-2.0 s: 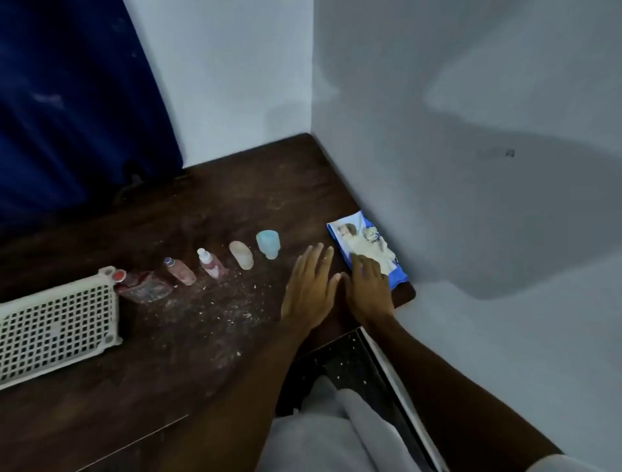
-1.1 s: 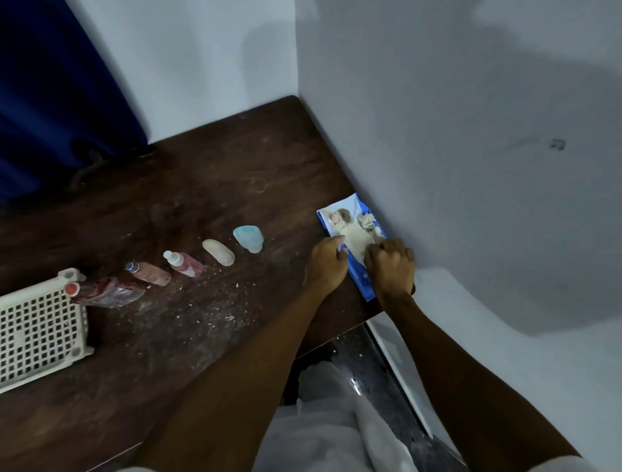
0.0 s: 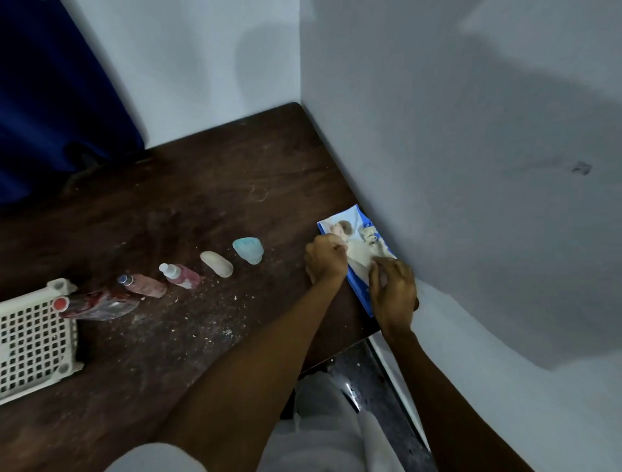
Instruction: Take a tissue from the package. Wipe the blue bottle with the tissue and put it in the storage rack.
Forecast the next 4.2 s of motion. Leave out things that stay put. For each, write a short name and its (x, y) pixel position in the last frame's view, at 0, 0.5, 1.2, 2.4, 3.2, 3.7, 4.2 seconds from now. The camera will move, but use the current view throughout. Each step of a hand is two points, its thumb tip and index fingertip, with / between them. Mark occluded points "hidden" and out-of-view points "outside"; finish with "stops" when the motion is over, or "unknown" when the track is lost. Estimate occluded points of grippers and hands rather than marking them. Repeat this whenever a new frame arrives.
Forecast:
white tissue: (359, 253) (360, 242) (288, 285) (278, 296) (292, 282) (279, 304) (262, 313)
light blue squeeze bottle: (249, 250) (249, 250) (249, 250) (249, 250) (253, 253) (257, 312) (243, 317)
left hand: (343, 246)/(341, 243) (346, 238)/(348, 234) (282, 284)/(279, 272) (269, 302)/(272, 300) (256, 239)/(249, 226) (260, 299)/(253, 288) (220, 304)/(251, 287)
right hand: (375, 269)/(377, 261) (377, 260)/(372, 241) (290, 283)/(290, 268) (275, 300)/(275, 286) (290, 283)/(289, 276) (276, 305)/(275, 299) (257, 314)/(258, 306)

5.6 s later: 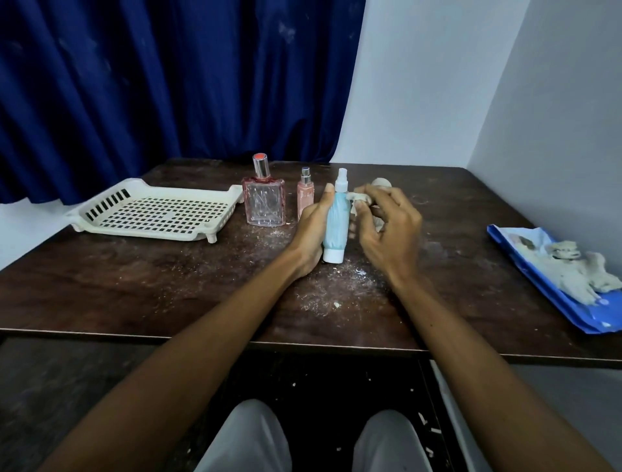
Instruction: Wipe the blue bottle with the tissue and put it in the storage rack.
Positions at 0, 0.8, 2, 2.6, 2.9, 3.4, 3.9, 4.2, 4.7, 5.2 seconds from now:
white tissue: (361, 200) (361, 195) (346, 198) (347, 200) (347, 203) (349, 205) (352, 208) (353, 209) (342, 214) (352, 208)
left hand: (334, 186)/(356, 204) (339, 187)/(356, 210) (337, 194)/(359, 203) (341, 198)/(361, 201) (341, 199)/(363, 200) (338, 196)/(359, 199) (335, 193)/(359, 201) (326, 191)/(356, 202) (324, 193)/(348, 202) (324, 187)/(351, 203)
right hand: (366, 200)/(366, 185) (360, 207)/(353, 191) (357, 206)/(352, 193) (356, 208)/(351, 196) (353, 211)/(350, 198) (348, 217)/(344, 205) (350, 219)/(347, 206) (361, 214)/(359, 200) (349, 223)/(347, 209) (356, 216)/(353, 204)

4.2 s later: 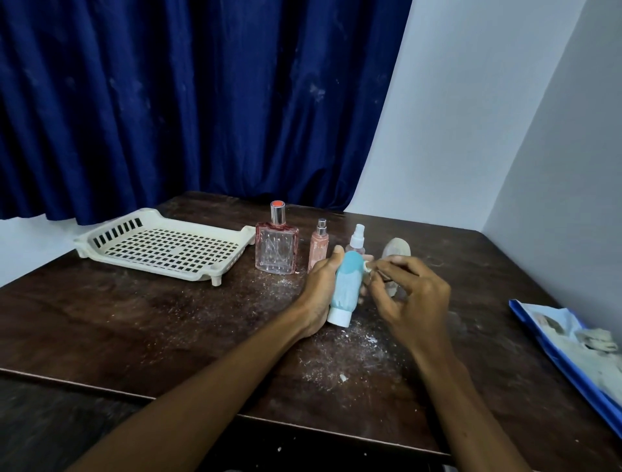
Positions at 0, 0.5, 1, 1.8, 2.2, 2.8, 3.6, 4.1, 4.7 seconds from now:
white tissue: (369, 270) (357, 272) (368, 267) (360, 280) (366, 285) (366, 288) (360, 286) (360, 283) hidden
right hand: (378, 275)/(377, 261) (363, 283)/(363, 268) (371, 276)/(369, 263) (361, 287)/(360, 273) (362, 290)/(361, 278) (360, 289)/(361, 278) (354, 284)/(354, 270) stops

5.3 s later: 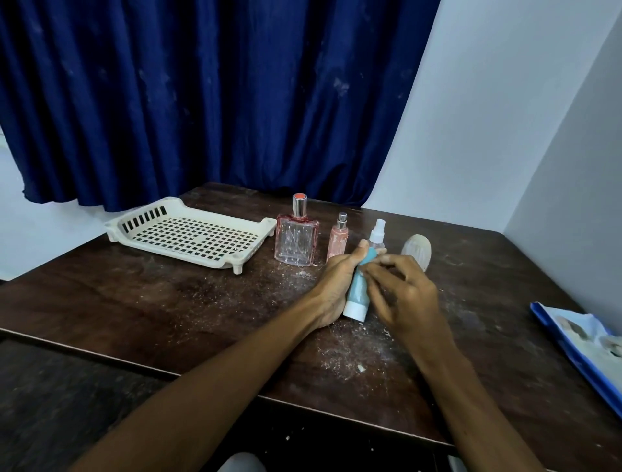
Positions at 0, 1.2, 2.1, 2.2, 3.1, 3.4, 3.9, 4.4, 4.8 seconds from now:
left hand: (367, 243)/(385, 253) (346, 243)/(380, 254) (354, 241)/(385, 252) stops

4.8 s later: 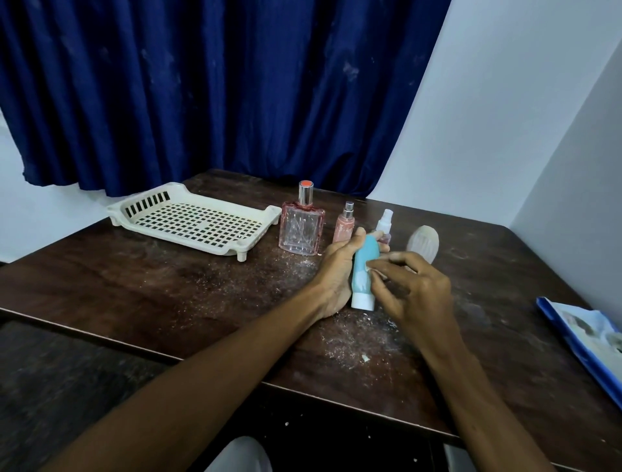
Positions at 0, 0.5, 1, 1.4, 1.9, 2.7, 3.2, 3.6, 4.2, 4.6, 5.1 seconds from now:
white tissue: (376, 272) (377, 277) (375, 280) (404, 272) (384, 285) (380, 288) (382, 287) (384, 293) (382, 293) (386, 293) (379, 294)
left hand: (363, 231)/(387, 239) (366, 231)/(385, 237) (368, 230)/(386, 237) (352, 234)/(381, 240) (352, 233)/(381, 239) (350, 233)/(379, 239) (353, 231)/(380, 237) (351, 231)/(378, 237) (353, 232)/(378, 234) stops
right hand: (374, 275)/(373, 261) (375, 274)/(373, 264) (372, 279)/(371, 267) (403, 271)/(399, 262) (377, 285)/(376, 274) (374, 286)/(372, 275) (376, 289)/(374, 276) (377, 295)/(375, 284) (374, 295)/(372, 283) (377, 294)/(376, 283) (371, 297)/(370, 283)

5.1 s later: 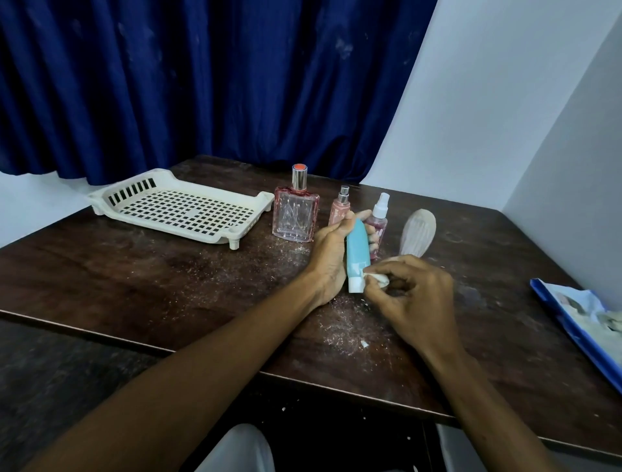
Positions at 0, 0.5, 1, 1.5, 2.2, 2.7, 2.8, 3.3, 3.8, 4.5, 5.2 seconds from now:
white tissue: (377, 279) (381, 277) (378, 279) (375, 275) (372, 278) (391, 273) (392, 271) (379, 274) (381, 270) (369, 271) (390, 256)
left hand: (352, 215)/(371, 215) (355, 217)/(371, 217) (359, 218)/(374, 217) (361, 217)/(373, 216) (366, 217)/(378, 213) (358, 217)/(370, 215) (357, 216)/(370, 215) (358, 215)/(375, 217) (344, 218)/(361, 223) (360, 217)/(378, 236) (366, 218)/(396, 233)
right hand: (368, 282)/(368, 268) (374, 279)/(371, 267) (370, 281)/(369, 267) (368, 277)/(367, 263) (365, 278)/(365, 265) (383, 278)/(383, 265) (385, 274)/(384, 261) (374, 276)/(371, 265) (376, 271)/(376, 259) (369, 272)/(369, 257) (387, 258)/(390, 243)

